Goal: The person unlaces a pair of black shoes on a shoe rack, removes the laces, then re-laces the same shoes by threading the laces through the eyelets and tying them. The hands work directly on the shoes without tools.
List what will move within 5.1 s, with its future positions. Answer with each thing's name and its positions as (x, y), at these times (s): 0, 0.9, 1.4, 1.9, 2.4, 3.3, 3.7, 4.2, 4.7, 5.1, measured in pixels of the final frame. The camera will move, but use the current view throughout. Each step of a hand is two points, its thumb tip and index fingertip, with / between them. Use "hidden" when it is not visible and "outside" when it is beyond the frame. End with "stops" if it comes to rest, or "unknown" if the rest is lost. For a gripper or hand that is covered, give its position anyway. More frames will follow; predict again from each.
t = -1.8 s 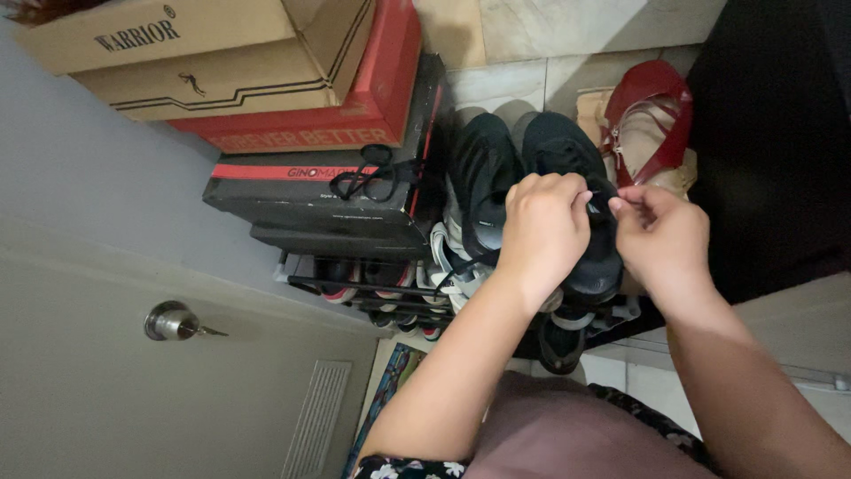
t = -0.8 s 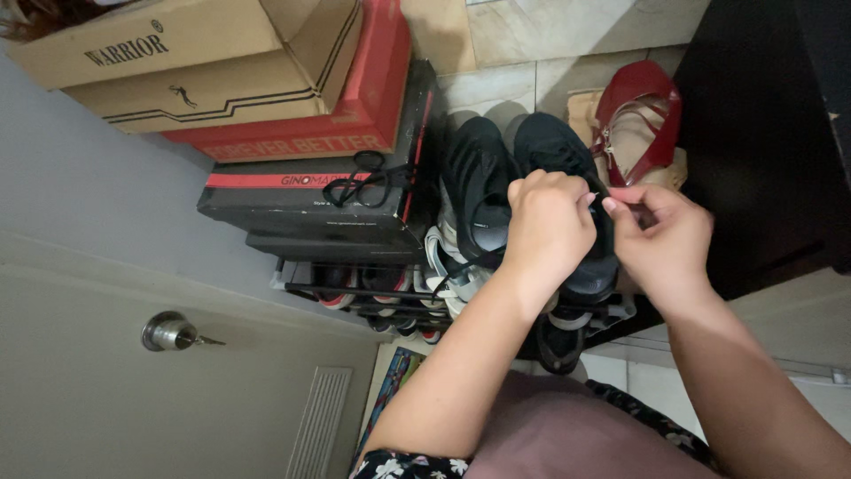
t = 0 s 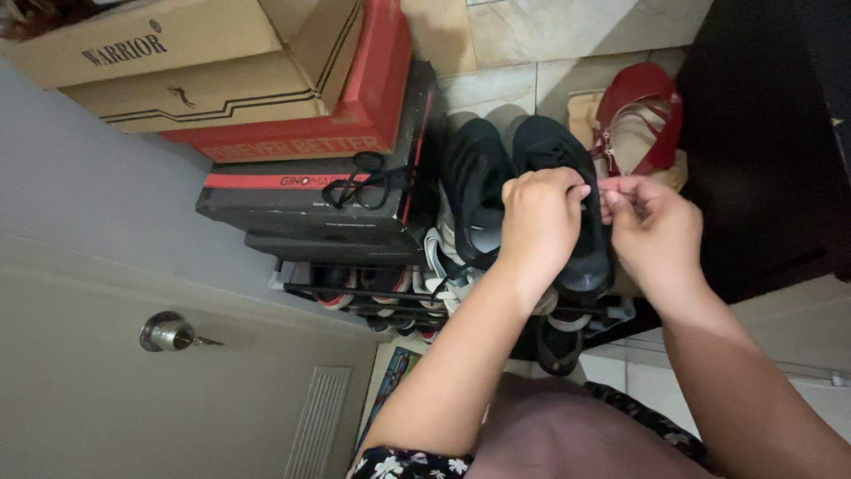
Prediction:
black sneaker: (564, 197) (567, 201) (570, 199) (571, 194) (567, 191) (563, 199) (563, 211) stops
black shoelace: (596, 190) (595, 188) (584, 187) (584, 190) (576, 188) (624, 178) (607, 189) (597, 191) (634, 142) (566, 179)
left hand: (583, 188)/(578, 190) (579, 206)/(592, 183) (568, 201)/(570, 202) (562, 195)/(569, 196) (563, 196)/(565, 194) (600, 217)/(568, 199) (565, 236)/(543, 175) (548, 230)/(519, 197) (542, 231)/(526, 207) (545, 214)/(521, 208)
right hand: (609, 199)/(603, 189) (600, 189)/(595, 185) (592, 199)/(587, 187) (589, 201)/(586, 190) (581, 195)/(580, 187) (748, 122)/(742, 116) (628, 161)/(630, 147) (616, 192)/(614, 184) (669, 132)/(674, 130) (569, 208)/(582, 177)

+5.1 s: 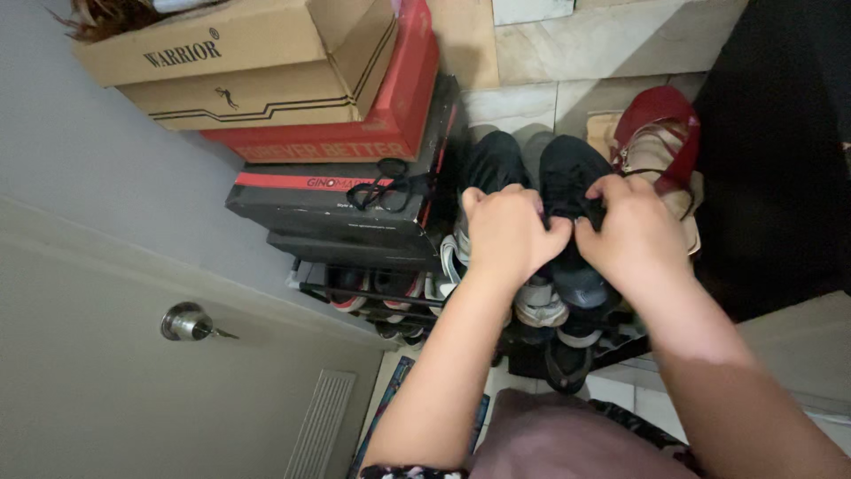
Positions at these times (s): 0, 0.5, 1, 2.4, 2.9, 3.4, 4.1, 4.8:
black sneaker: (576, 220) (581, 202) (605, 204) (564, 264) stops
black shoelace: (580, 193) (578, 182) (578, 182) (578, 182) (578, 182) (578, 182) (571, 160) hidden
black shoelace: (383, 189) (383, 189) (383, 189) (500, 180) (529, 135) hidden hidden hidden
left hand: (557, 226)/(534, 220) (543, 219)/(528, 212) (554, 211)/(528, 221) (490, 182)/(487, 178) (500, 164)/(520, 187) (469, 159)/(478, 186) (515, 271)/(485, 253) (497, 248)/(487, 239)
right hand: (581, 222)/(595, 192) (616, 209)/(615, 175) (614, 202)/(600, 176) (507, 197)/(509, 169) (574, 110)/(554, 122) (622, 119)/(642, 69) (602, 119)/(591, 125) (532, 197)/(517, 205)

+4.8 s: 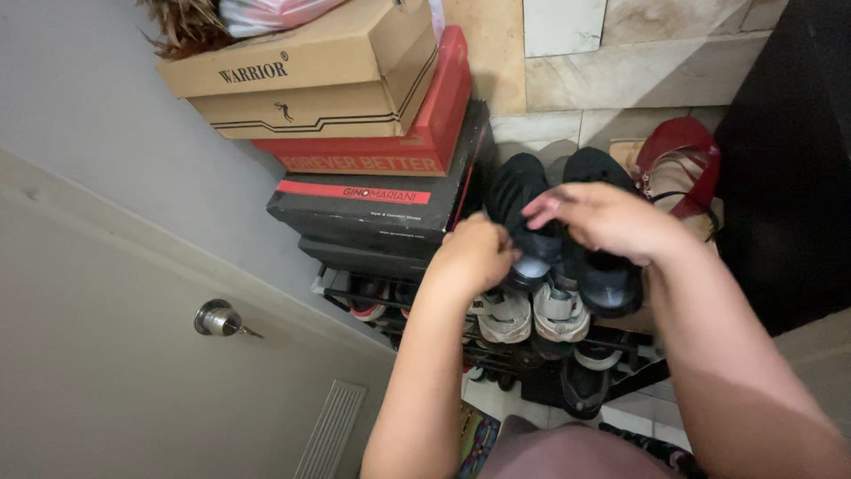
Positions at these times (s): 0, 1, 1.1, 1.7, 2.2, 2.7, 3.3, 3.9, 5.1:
black sneaker: (601, 237) (584, 244) (585, 244) (586, 234) (590, 218) stops
black shoelace: hidden (587, 156) (592, 157) (583, 201) (528, 149) (613, 145) (657, 118) (544, 157) (585, 122)
left hand: (516, 259)/(507, 251) (571, 224)/(550, 185) (546, 225)/(527, 202) (504, 171)/(508, 179) (481, 145)/(489, 150) (461, 138)/(474, 135) (584, 214)/(562, 170) (532, 140)/(544, 155) (504, 139)/(517, 149)
right hand: (552, 213)/(537, 220) (585, 163)/(577, 175) (596, 167)/(584, 175) (606, 279)/(592, 189) (606, 200)/(587, 164) (610, 206)/(607, 153) (711, 103)/(676, 124) (558, 215)/(543, 163) (647, 121)/(643, 120)

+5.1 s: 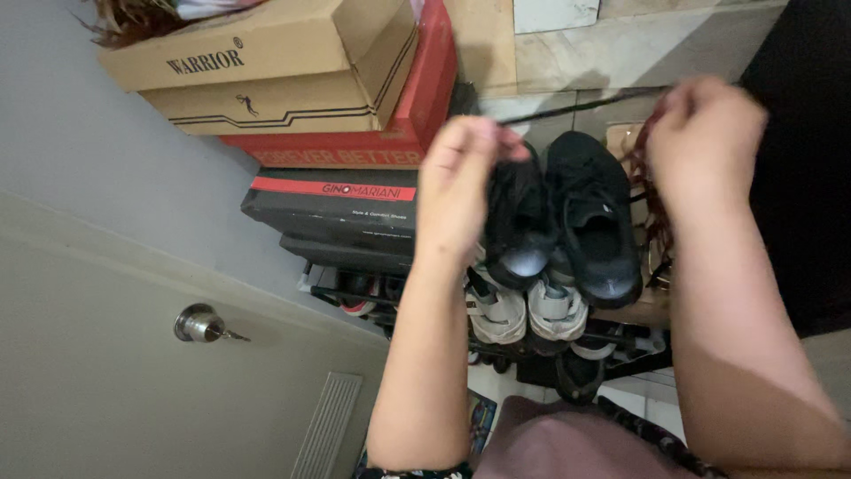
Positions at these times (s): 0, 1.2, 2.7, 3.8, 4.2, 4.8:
black sneaker: (593, 218) (593, 218) (593, 218) (595, 196) (599, 159) (582, 152)
black sneaker: (517, 217) (517, 217) (517, 217) (522, 204) (514, 183) (519, 188)
black shoelace: (585, 105) (565, 193) (599, 162) (658, 190) stops
left hand: (494, 130)/(509, 140) (541, 176)/(539, 191) (515, 196)/(510, 214) (525, 208)/(503, 189) (495, 203)/(484, 175) (502, 241)/(488, 198)
right hand: (655, 101)/(650, 100) (589, 149)/(597, 119) (621, 129)/(617, 122) (574, 290)/(586, 236) (581, 240)/(590, 205) (548, 206)/(578, 172)

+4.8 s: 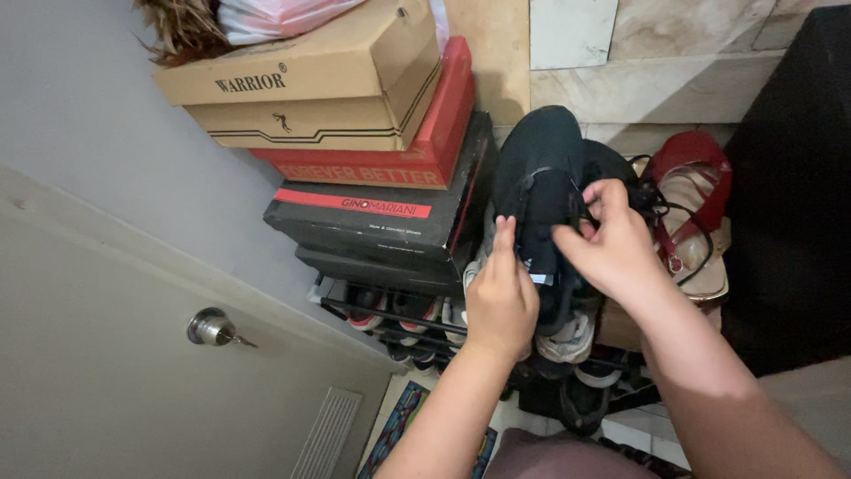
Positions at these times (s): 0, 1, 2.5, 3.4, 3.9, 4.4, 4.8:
black sneaker: (539, 210) (517, 231) (531, 232) (535, 229) (538, 228) (545, 235) (543, 222)
black shoelace: (552, 176) (554, 243) (557, 224) (560, 214) (565, 218) (540, 220) (539, 215)
left hand: (515, 260)/(504, 219) (511, 246)/(522, 221) (534, 255)/(548, 224) (541, 246)/(543, 215) (564, 236)/(559, 221) (501, 232)/(500, 222) (529, 239)/(532, 227)
right hand: (560, 229)/(590, 199) (568, 241)/(570, 233) (572, 225)/(571, 217) (573, 227)/(578, 204) (576, 226)/(578, 215) (576, 232)/(584, 195) (568, 248)/(559, 210)

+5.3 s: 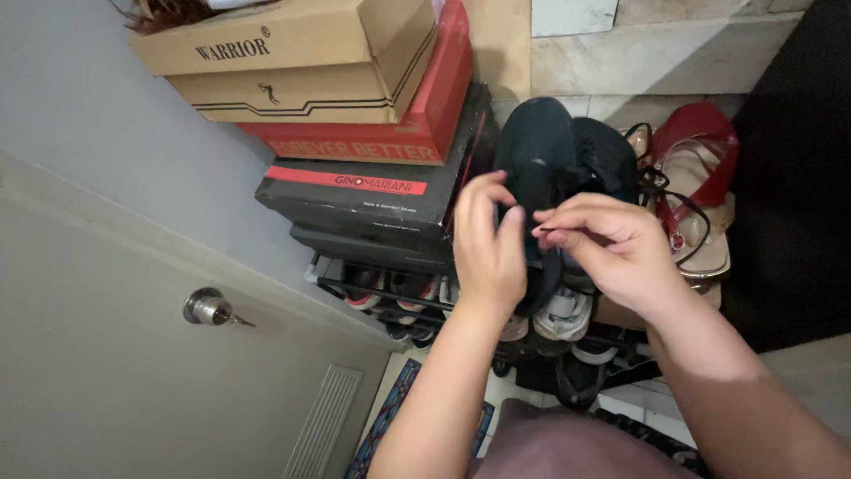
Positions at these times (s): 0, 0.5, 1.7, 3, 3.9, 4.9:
black sneaker: (537, 200) (550, 209) (551, 213) (562, 214) stops
black shoelace: (535, 226) (542, 225) (540, 201) (537, 203) (359, 203) (543, 185)
left hand: (521, 209)/(514, 201) (525, 201)/(517, 187) (529, 214)/(529, 205) (521, 201)/(522, 196) (187, 230)/(202, 222) (536, 186)/(533, 195)
right hand: (554, 236)/(545, 232) (561, 238)/(554, 231) (555, 206)/(558, 199) (558, 226)/(619, 169) (590, 225)/(619, 180) (585, 222)/(572, 164)

